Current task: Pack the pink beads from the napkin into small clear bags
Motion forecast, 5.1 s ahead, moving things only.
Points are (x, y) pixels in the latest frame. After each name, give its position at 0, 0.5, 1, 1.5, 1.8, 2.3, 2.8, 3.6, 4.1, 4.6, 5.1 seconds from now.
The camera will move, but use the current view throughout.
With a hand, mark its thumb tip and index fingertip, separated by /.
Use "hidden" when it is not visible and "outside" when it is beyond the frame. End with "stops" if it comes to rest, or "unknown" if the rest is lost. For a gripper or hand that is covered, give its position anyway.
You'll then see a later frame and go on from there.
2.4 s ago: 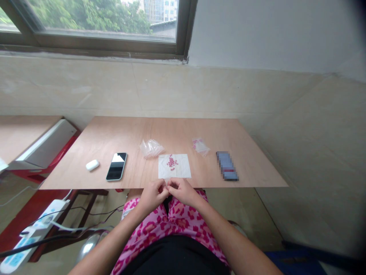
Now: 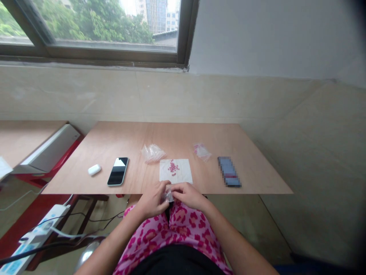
small clear plastic bag: (168, 195) (168, 193) (169, 192) (170, 188) (168, 197) (162, 185) (165, 170) hidden hidden hidden (141, 148)
left hand: (167, 201)/(172, 186) (164, 199)/(169, 187) (163, 201)/(168, 183) (162, 194)/(167, 178) (173, 204)/(176, 188) (168, 190)/(165, 179) (168, 177)/(164, 172) (170, 177)/(167, 169) (170, 176)/(167, 171) unknown
right hand: (174, 196)/(170, 201) (171, 195)/(170, 202) (171, 195)/(167, 195) (172, 191)/(169, 182) (168, 199)/(168, 201) (176, 181)/(173, 181) (178, 155)/(172, 155) (177, 157)/(172, 158) stops

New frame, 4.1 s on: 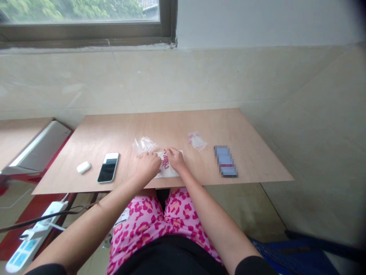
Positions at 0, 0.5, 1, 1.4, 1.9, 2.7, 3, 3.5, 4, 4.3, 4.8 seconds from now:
small clear plastic bag: hidden hidden (127, 143) (135, 148) (138, 148) hidden hidden hidden hidden hidden hidden
small clear plastic bag: (198, 142) (198, 142) (198, 142) (198, 142) (198, 142) (198, 142) (198, 142) (198, 141) (194, 143) (166, 185) (158, 185)
right hand: (167, 149)/(163, 152) (167, 150)/(164, 153) (166, 150)/(163, 153) (166, 151)/(163, 154) (166, 151)/(163, 155) (166, 151)/(163, 154) (166, 151)/(163, 153) (201, 144)/(207, 138) (195, 143)/(195, 148) (166, 174)/(169, 179) (159, 183)/(162, 187)

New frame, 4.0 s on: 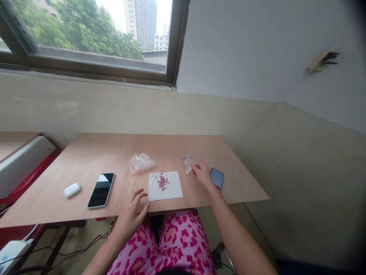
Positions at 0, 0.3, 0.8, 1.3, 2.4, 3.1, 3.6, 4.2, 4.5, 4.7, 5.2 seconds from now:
small clear plastic bag: (189, 165) (168, 205) (158, 207) (163, 202) (159, 213) (157, 212) (157, 212) (157, 212) (157, 211) (154, 205) (152, 203)
left hand: (147, 205)/(148, 197) (163, 220)/(164, 195) (161, 214)/(160, 195) (160, 212)/(157, 188) (159, 208)/(156, 215) (154, 210)/(152, 217) (157, 208)/(153, 216) (162, 220)/(162, 203) (162, 218)/(161, 200) (159, 214)/(157, 198) (157, 212)/(154, 194)
right hand: (191, 165)/(191, 170) (169, 193)/(171, 199) (162, 203)/(163, 209) (165, 197)/(167, 201) (157, 208)/(159, 216) (160, 211)/(161, 211) (161, 211)/(156, 215) (163, 211)/(161, 217) (160, 213)/(159, 215) (168, 200)/(164, 195) (208, 181)/(219, 172)

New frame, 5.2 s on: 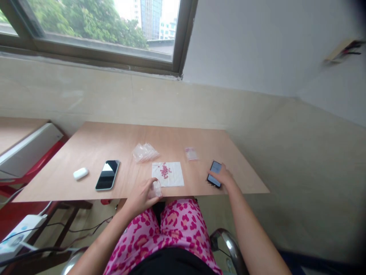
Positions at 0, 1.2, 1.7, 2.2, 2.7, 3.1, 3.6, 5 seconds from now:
small clear plastic bag: (156, 189) (156, 192) (159, 184) (158, 181) (156, 181) (157, 188) (156, 187) (156, 170)
left hand: (160, 196)/(158, 181) (161, 196)/(160, 186) (155, 194)/(156, 176) (151, 177)/(154, 177) (149, 176)/(149, 180) (162, 198)/(161, 178) (160, 195)/(159, 181) (159, 177)/(158, 171)
right hand: (209, 172)/(221, 164) (160, 194)/(159, 197) (164, 186)/(159, 183) (163, 184)/(160, 181) (160, 187)/(158, 183) (158, 191)/(157, 189) (161, 189)/(160, 193) (169, 183)/(167, 166)

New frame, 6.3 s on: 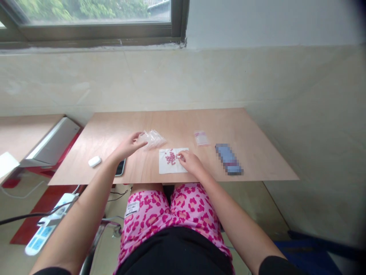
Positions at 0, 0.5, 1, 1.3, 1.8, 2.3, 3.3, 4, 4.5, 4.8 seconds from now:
small clear plastic bag: (201, 138) (201, 138) (201, 138) (200, 138) (200, 137) (190, 145) (164, 167) (163, 169) (171, 175) (166, 183)
left hand: (147, 142)/(145, 135) (141, 147)/(147, 137) (148, 150)/(143, 135) (148, 151)/(144, 138) (155, 168)/(157, 161) (156, 166)/(166, 163) (155, 163)/(156, 160) (154, 163)/(154, 160) (157, 167)/(156, 166) (166, 177)/(165, 187)
right hand: (180, 159)/(178, 156) (181, 159)/(179, 158) (181, 158)/(179, 157) (198, 147)/(198, 140) (202, 141)/(201, 143) unknown

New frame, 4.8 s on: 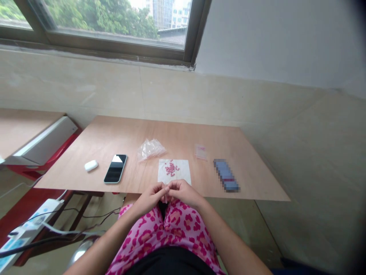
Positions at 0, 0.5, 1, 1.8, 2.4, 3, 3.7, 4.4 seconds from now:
left hand: (169, 188)/(166, 199) (169, 190)/(165, 198) (168, 190)/(166, 198) (158, 187)/(156, 194) (168, 192)/(167, 186) (170, 202)/(168, 182) (168, 199)/(166, 186) unknown
right hand: (165, 192)/(166, 196) (165, 192)/(168, 195) (165, 190)/(168, 193) (167, 190)/(165, 189) (168, 188)/(163, 191) (167, 196)/(169, 198) (167, 192)/(164, 191) (178, 156)/(173, 154)

